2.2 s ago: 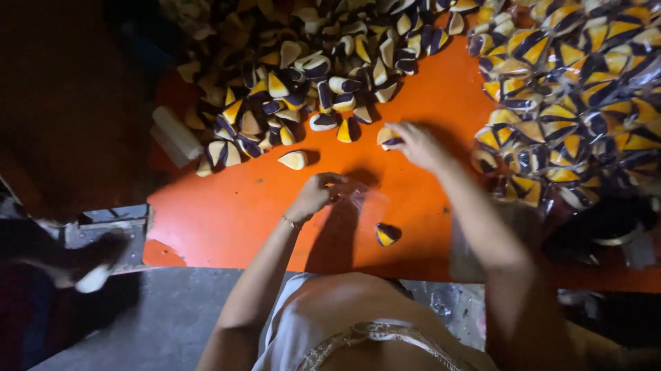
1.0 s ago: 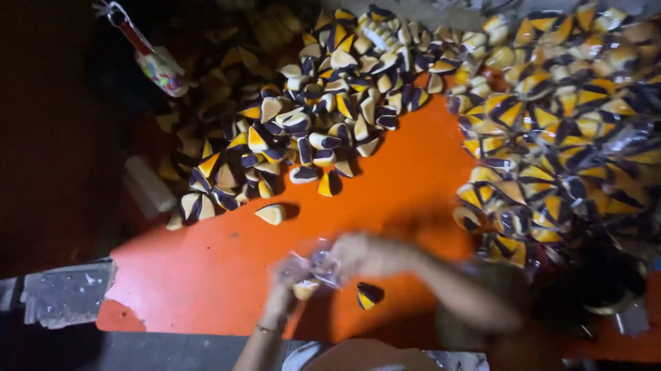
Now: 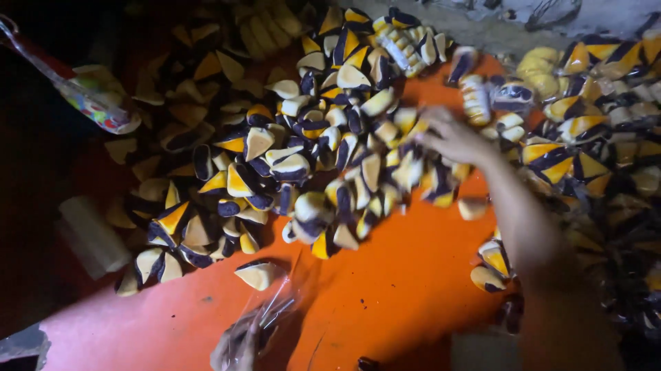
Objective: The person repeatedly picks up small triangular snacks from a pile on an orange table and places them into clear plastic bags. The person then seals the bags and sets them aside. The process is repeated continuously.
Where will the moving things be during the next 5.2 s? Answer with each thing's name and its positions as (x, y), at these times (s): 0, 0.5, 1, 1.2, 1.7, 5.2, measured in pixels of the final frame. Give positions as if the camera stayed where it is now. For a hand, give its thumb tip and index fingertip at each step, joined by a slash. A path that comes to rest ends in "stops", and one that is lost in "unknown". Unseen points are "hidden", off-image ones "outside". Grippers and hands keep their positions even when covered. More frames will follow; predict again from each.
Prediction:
narrow wrapped pack of snacks: (400, 49) (400, 49) (395, 85) (392, 110) (396, 127) hidden
heap of loose triangular snacks: (320, 155) (310, 176) (310, 176) (310, 176) (310, 176) (309, 208)
right hand: (427, 136)/(421, 118) (423, 38)/(428, 43) (394, 52)/(405, 59) (393, 76)/(407, 54) (382, 136)/(387, 122) (328, 34)/(346, 26)

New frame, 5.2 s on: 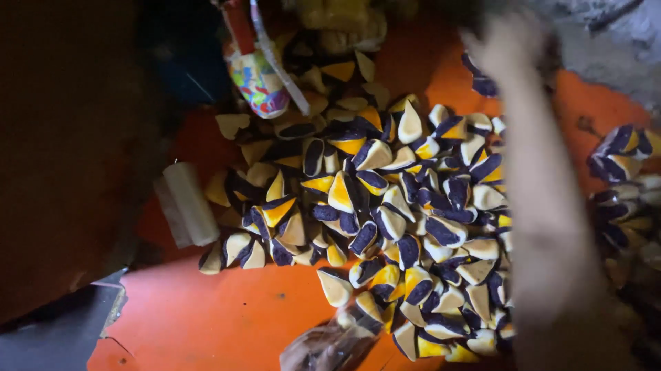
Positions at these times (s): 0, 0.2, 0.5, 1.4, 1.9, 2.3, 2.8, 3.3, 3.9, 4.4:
clear plastic bag: hidden (354, 336) (346, 343) (331, 322) (299, 359) outside outside outside outside outside
triangular yellow and purple snack: outside outside outside outside outside outside (397, 369) outside outside outside
heap of loose triangular snacks: (387, 222) (402, 219) (397, 228) (398, 244) stops
right hand: (462, 40)/(481, 34) (468, 122)/(480, 110) (474, 113)/(467, 117) (535, 230)/(541, 219) outside outside outside outside outside outside

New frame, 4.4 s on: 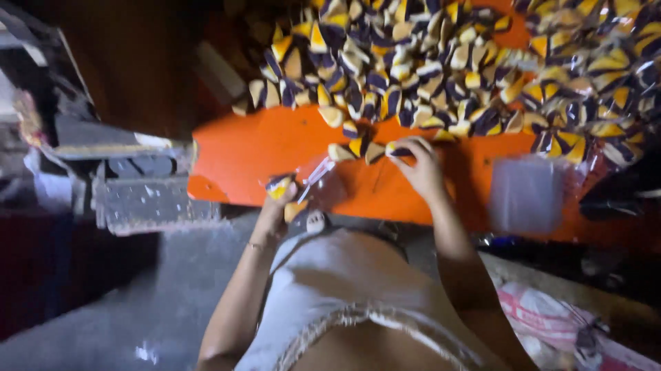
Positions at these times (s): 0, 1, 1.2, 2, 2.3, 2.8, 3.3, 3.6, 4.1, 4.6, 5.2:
clear plastic bag: (308, 189) (333, 173) (340, 179) (387, 200) (418, 181) (385, 175) (410, 180) (456, 195) (527, 226) (487, 253) (448, 268)
triangular cream and purple snack: (295, 210) (316, 195) (326, 202) (383, 218) hidden hidden hidden hidden hidden hidden hidden
triangular yellow and purple snack: (279, 188) (299, 172) (304, 181) (352, 194) (393, 183) (367, 168) (390, 166) (426, 174) hidden hidden hidden
triangular yellow and purple snack: (399, 150) (401, 144) (390, 157) (423, 165) (435, 170) (406, 180) hidden hidden hidden hidden hidden
left hand: (298, 186)/(297, 179) (319, 166)/(317, 166) (324, 176)/(321, 174) (386, 194)/(371, 185) (431, 191)/(409, 174) (390, 179)/(372, 156) (422, 174)/(414, 157) (456, 187)/(465, 191) (508, 212)/(512, 193) (493, 254)/(492, 242) (447, 263)/(452, 257)
right hand: (391, 161)/(393, 152) (392, 151)/(401, 139) (392, 148)/(396, 138) (421, 170)/(421, 148) (431, 182)/(434, 155) (421, 180)/(419, 166) (422, 198)/(439, 167) (462, 213)/(481, 202) (536, 231)/(550, 223) (508, 249)/(500, 241) (465, 268)/(470, 265)

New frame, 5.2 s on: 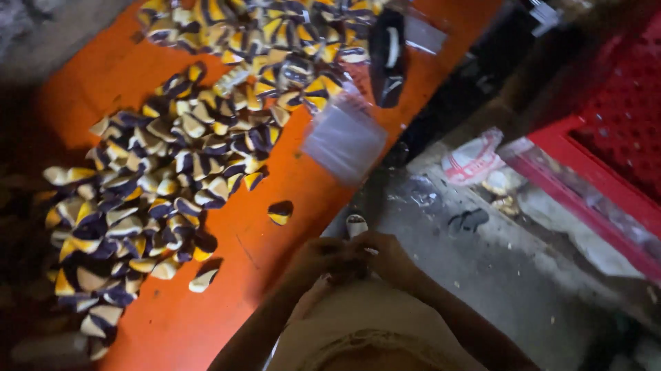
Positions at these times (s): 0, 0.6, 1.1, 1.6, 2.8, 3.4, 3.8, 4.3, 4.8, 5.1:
clear plastic bag: (347, 263) (355, 224) (380, 151) (376, 130) hidden hidden hidden hidden hidden hidden
clear plastic bag: hidden hidden hidden hidden (306, 226) (245, 312) (263, 269) (281, 252) (288, 212) (286, 225)
triangular yellow and purple snack: (280, 213) (280, 213) (280, 213) (280, 213) (280, 213) (280, 213) (252, 223) (253, 223) (276, 208) (284, 226)
left hand: (344, 260)/(345, 248) (361, 215)/(359, 212) (369, 144)/(369, 128) (372, 124)/(371, 121) (283, 230)/(286, 243) (210, 327)/(216, 308) (245, 269)/(247, 264) (253, 253)/(258, 248) (237, 234)/(233, 215) (256, 230)/(281, 218)
right hand: (353, 251)/(353, 246) (357, 216)/(355, 221) (382, 72)/(390, 73) (375, 115)/(376, 106) (302, 199)/(296, 200) (217, 177)/(206, 168) (241, 239)/(227, 229) (255, 237)/(241, 230) (284, 209)/(268, 198) (295, 232)/(277, 222)

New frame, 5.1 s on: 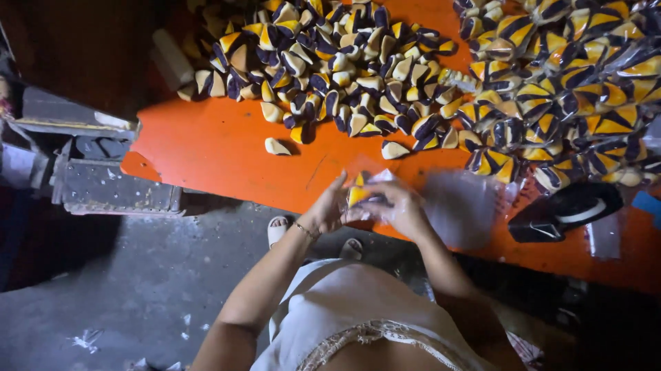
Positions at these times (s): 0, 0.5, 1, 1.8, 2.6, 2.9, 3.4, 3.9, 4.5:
clear plastic bag: (367, 196) (315, 201) (291, 168) (342, 192) (303, 175) (285, 171) (276, 155) (311, 176) (358, 199)
triangular yellow and purple snack: (357, 194) (307, 223) (274, 183) (330, 212) (286, 192) (274, 190) (258, 179) (293, 197) (335, 215)
triangular yellow and purple snack: (395, 150) (395, 150) (390, 156) (366, 187) hidden hidden hidden hidden hidden
triangular yellow and purple snack: hidden hidden hidden hidden (355, 148) (355, 148) (362, 149) (354, 150) (377, 193)
left hand: (352, 172)/(365, 188) (334, 203)/(329, 212) (289, 149)/(282, 158) (341, 185)/(336, 189) (305, 174)/(307, 152) (293, 175)/(298, 150) (270, 150)/(272, 137) (294, 166)/(291, 149) (350, 194)/(343, 169)
right hand: (365, 208)/(367, 187) (305, 231)/(312, 211) (375, 175)/(376, 156) (369, 193)/(372, 176) (323, 174)/(329, 159) (301, 180)/(306, 170) (352, 157)/(369, 142) (357, 156)/(369, 141) (390, 199)/(393, 187)

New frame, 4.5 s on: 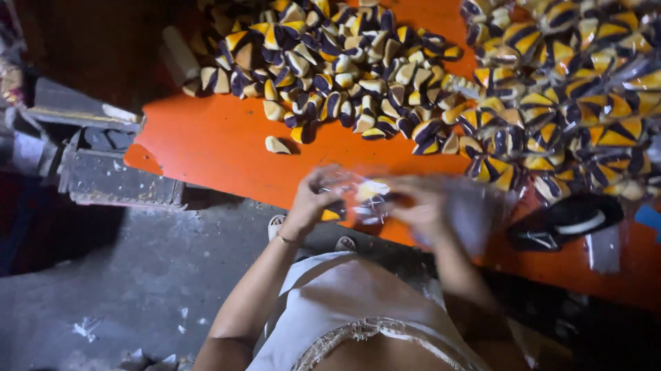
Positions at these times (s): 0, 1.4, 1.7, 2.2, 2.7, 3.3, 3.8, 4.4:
clear plastic bag: (353, 198) (291, 165) (303, 183) (316, 170) (311, 147) (340, 230) (409, 272) (470, 262)
triangular yellow and purple snack: (330, 213) (272, 188) (286, 207) (314, 190) (306, 174) hidden hidden hidden
triangular yellow and purple snack: (372, 192) (260, 155) (271, 177) (293, 161) (282, 143) hidden hidden hidden
left hand: (345, 192)/(340, 167) (278, 155)/(280, 154) (287, 177)/(292, 173) (321, 164)/(314, 155) (303, 150)/(303, 130) (343, 235)/(340, 230) (412, 272)/(415, 251) (465, 249)/(462, 244)
right hand: (385, 199)/(388, 187) (353, 129)/(354, 121) (355, 129)/(361, 114) (327, 179)/(323, 159) (332, 159)/(331, 156) (359, 228)/(362, 216) (415, 267)/(413, 263) (556, 235)/(558, 247)

